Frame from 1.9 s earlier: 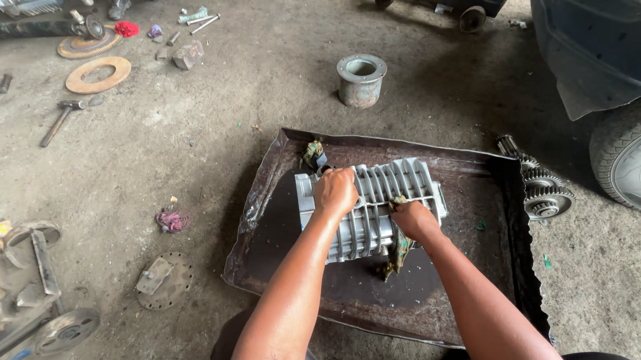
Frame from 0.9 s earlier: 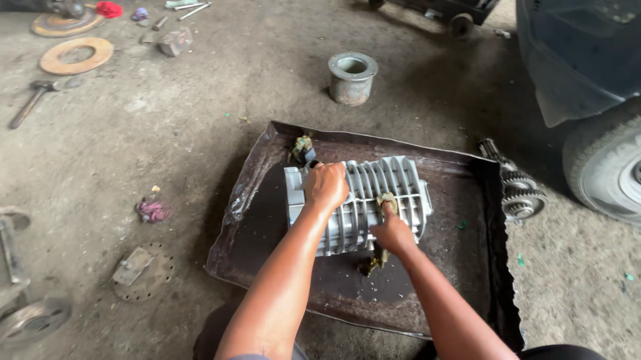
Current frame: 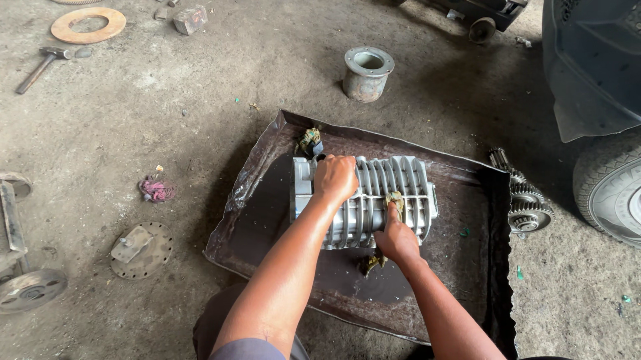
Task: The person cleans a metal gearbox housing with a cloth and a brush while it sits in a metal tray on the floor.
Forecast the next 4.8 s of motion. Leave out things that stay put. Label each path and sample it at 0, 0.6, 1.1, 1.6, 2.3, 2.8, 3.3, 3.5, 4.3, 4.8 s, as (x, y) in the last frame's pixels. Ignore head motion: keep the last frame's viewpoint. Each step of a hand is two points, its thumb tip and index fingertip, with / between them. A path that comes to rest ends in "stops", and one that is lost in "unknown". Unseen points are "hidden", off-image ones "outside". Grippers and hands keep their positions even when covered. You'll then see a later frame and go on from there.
right hand: (381, 235)/(397, 201) (381, 229)/(393, 203) (384, 239)/(395, 206) (398, 211)/(394, 207) (379, 236)/(391, 209) (388, 231)/(395, 199) (382, 232)/(396, 201) (385, 228)/(391, 199) (381, 233)/(390, 201) (389, 210)/(389, 205)

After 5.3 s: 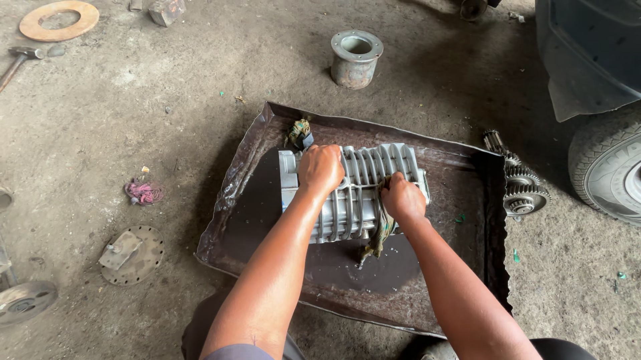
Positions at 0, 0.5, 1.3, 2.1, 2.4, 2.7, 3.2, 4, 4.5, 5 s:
dirty green-yellow cloth: (383, 218) (383, 218) (384, 217) (384, 218) (386, 216) (384, 218) (378, 222) (375, 222) (373, 225) (372, 235)
right hand: (385, 190)/(396, 187) (385, 191)/(395, 187) (387, 189)/(397, 184) (383, 190)/(394, 188) (383, 190)/(394, 188) (384, 191)/(394, 186) (385, 201)/(394, 199) (375, 208)/(383, 193) (362, 213)/(384, 191) (370, 254)/(389, 220)

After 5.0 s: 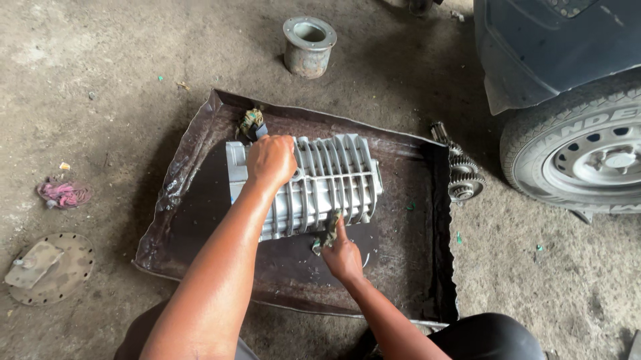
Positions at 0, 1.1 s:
dirty green-yellow cloth: (330, 230) (329, 217)
right hand: (328, 250)/(346, 214) (325, 212)/(339, 185)

